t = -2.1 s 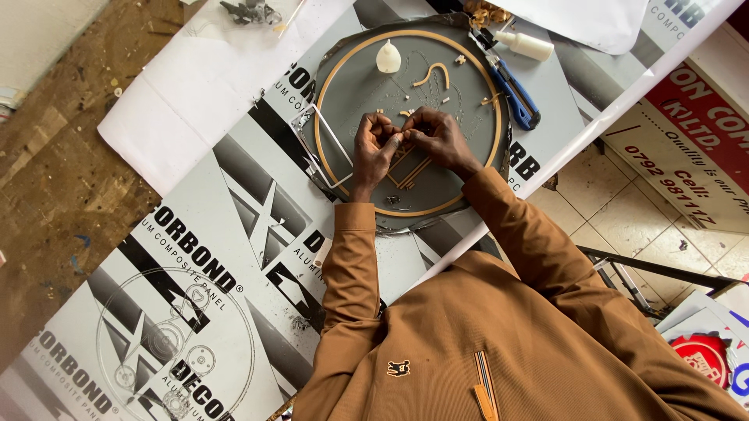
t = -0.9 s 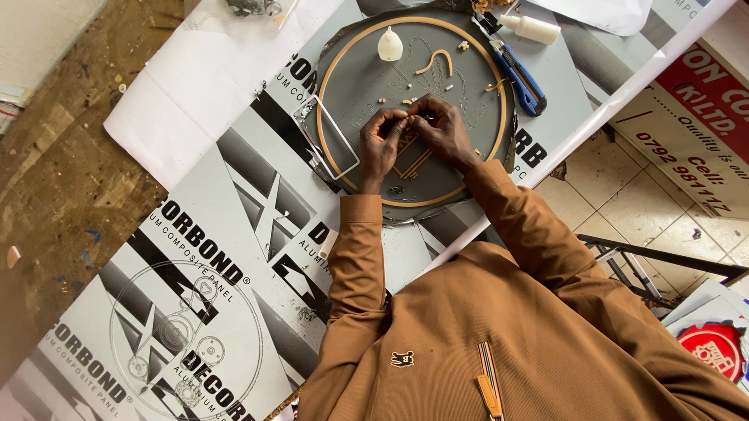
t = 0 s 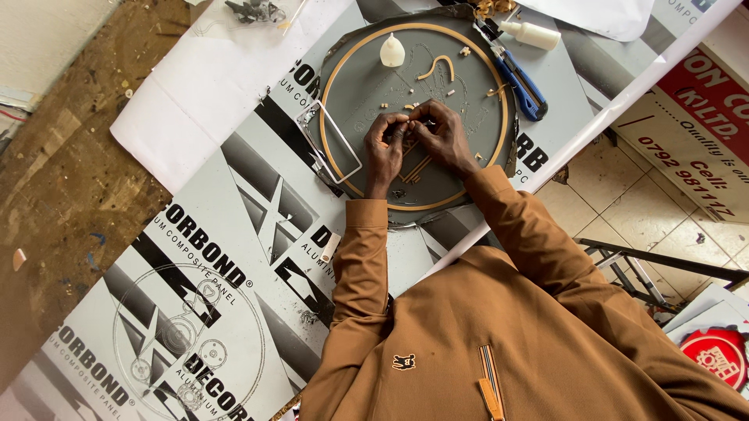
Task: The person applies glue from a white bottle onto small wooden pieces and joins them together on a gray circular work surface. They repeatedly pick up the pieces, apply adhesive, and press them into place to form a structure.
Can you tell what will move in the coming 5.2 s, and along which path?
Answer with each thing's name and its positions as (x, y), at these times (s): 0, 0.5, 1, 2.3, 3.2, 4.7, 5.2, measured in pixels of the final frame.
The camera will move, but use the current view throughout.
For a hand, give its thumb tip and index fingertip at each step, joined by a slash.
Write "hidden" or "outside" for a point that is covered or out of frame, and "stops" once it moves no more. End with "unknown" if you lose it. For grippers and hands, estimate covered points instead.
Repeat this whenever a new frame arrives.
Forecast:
white glue bottle with pointed nozzle: (392, 51) (392, 51) (392, 51) (392, 51) (392, 51) (419, 85) (414, 86)
tiny wooden piece: (411, 123) (413, 124) (414, 125) (402, 120) (398, 120) (382, 105) (382, 104)
left hand: (402, 120)/(405, 118) (404, 121)/(408, 120) (407, 121)/(411, 122) (397, 118)/(401, 113) (396, 119)/(400, 112) (373, 100)/(377, 94) (372, 97)/(376, 93)
right hand: (413, 121)/(409, 119) (414, 122)/(412, 122) (418, 124)/(413, 121) (473, 82)/(469, 87) (484, 83)/(476, 86) (408, 82)/(424, 90) (404, 81)/(422, 91)

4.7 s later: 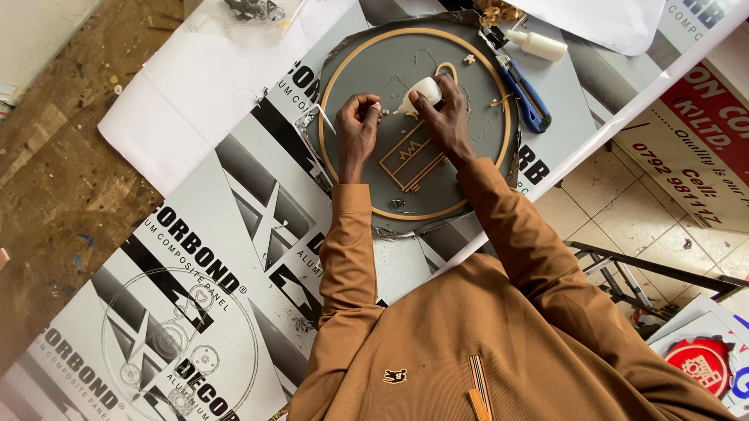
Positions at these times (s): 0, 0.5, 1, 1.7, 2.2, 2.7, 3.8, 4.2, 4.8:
white glue bottle with pointed nozzle: (423, 95) (417, 95) (415, 94) (415, 94) (415, 94) (415, 93) (416, 93) (415, 92) (444, 68)
right hand: (412, 91)/(428, 100) (407, 91)/(426, 100) (405, 91)/(422, 98) (404, 91)/(422, 98) (404, 91)/(422, 99) (405, 90)/(424, 97) (406, 89)/(424, 99) (405, 90)/(423, 96) (442, 71)/(453, 62)

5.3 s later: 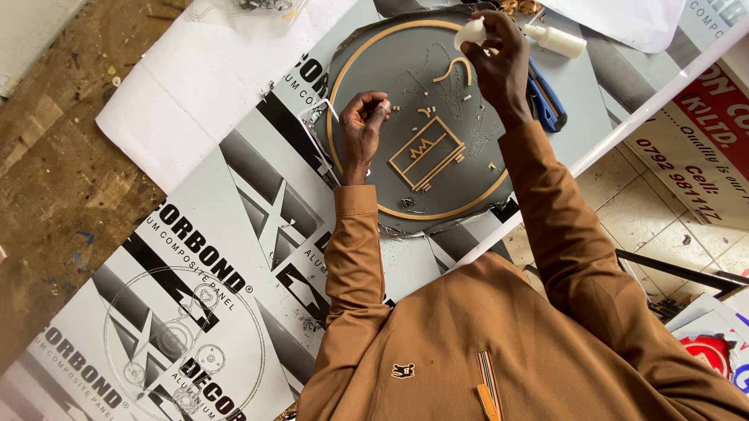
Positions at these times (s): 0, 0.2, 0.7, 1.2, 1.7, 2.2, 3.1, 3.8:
left hand: (386, 103)/(386, 98) (388, 103)/(388, 97) (390, 106)/(388, 99) (397, 109)/(393, 107) (400, 110)/(397, 109) (386, 104)/(387, 101) stops
right hand: (463, 48)/(470, 20) (457, 45)/(466, 21) (414, 101)/(411, 98) (398, 110)/(392, 107) (402, 112)/(399, 111) (403, 109)/(406, 109) (407, 109)/(406, 110) (400, 108)/(406, 107)

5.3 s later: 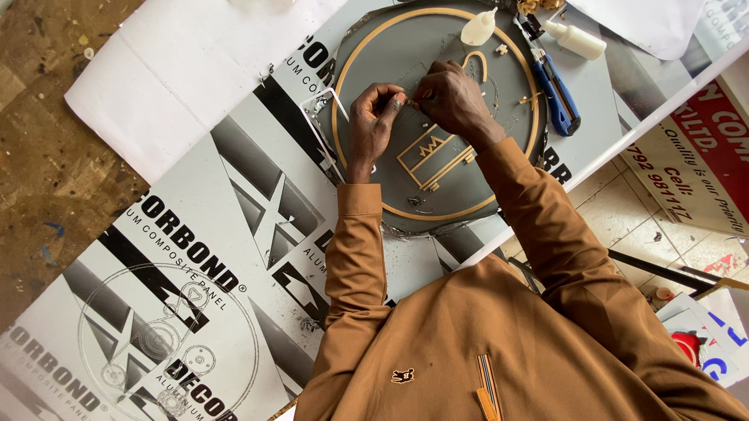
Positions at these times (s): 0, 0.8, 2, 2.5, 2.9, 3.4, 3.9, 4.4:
right hand: (415, 102)/(417, 101) (417, 101)/(418, 101) (415, 103)/(417, 100) (416, 102)/(416, 98) (443, 86)/(433, 82) (461, 82)/(447, 77) (444, 77)/(442, 75) (447, 81)/(443, 78)

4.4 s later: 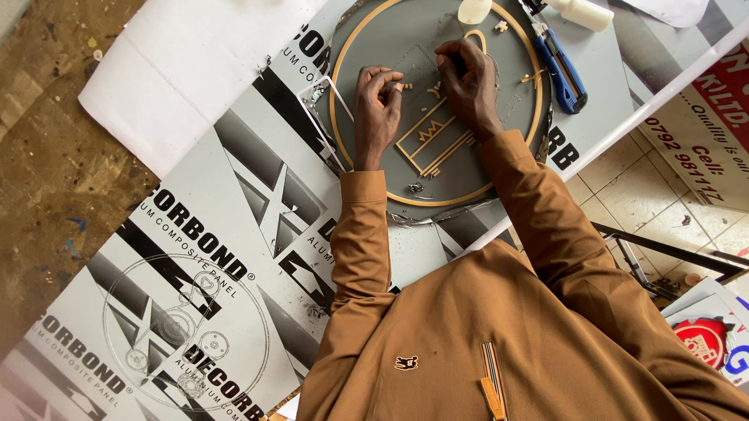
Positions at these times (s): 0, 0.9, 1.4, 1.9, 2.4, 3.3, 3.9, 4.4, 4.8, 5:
left hand: (395, 86)/(403, 80) (406, 85)/(403, 85) (410, 82)/(406, 84) (410, 82)/(405, 82) (410, 82)/(403, 81) (410, 81)/(402, 79) (412, 85)/(403, 83) (413, 81)/(403, 83) (404, 86)/(401, 79) (403, 84)/(400, 78)
right hand: (440, 58)/(436, 55) (424, 92)/(419, 89) (424, 90)/(422, 93) (425, 91)/(422, 93) (420, 92)/(420, 90) (446, 82)/(439, 80) (443, 86)/(438, 85) stops

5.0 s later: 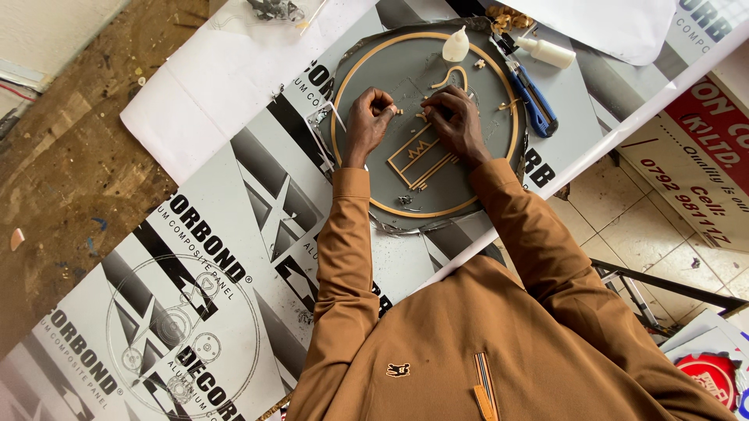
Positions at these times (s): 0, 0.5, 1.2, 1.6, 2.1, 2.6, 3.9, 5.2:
left hand: (393, 107)/(390, 102) (392, 109)/(390, 106) (384, 106)/(386, 104) (385, 103)/(385, 102) (408, 121)/(411, 118) (406, 130)/(413, 126) (359, 117)/(359, 114) (416, 111)/(413, 115)
right hand: (422, 106)/(420, 105) (439, 95)/(434, 93) (444, 95)/(436, 89) (427, 113)/(423, 129) (433, 104)/(430, 108) (434, 102)/(431, 107) (433, 120)/(432, 123) (438, 116)/(435, 118)

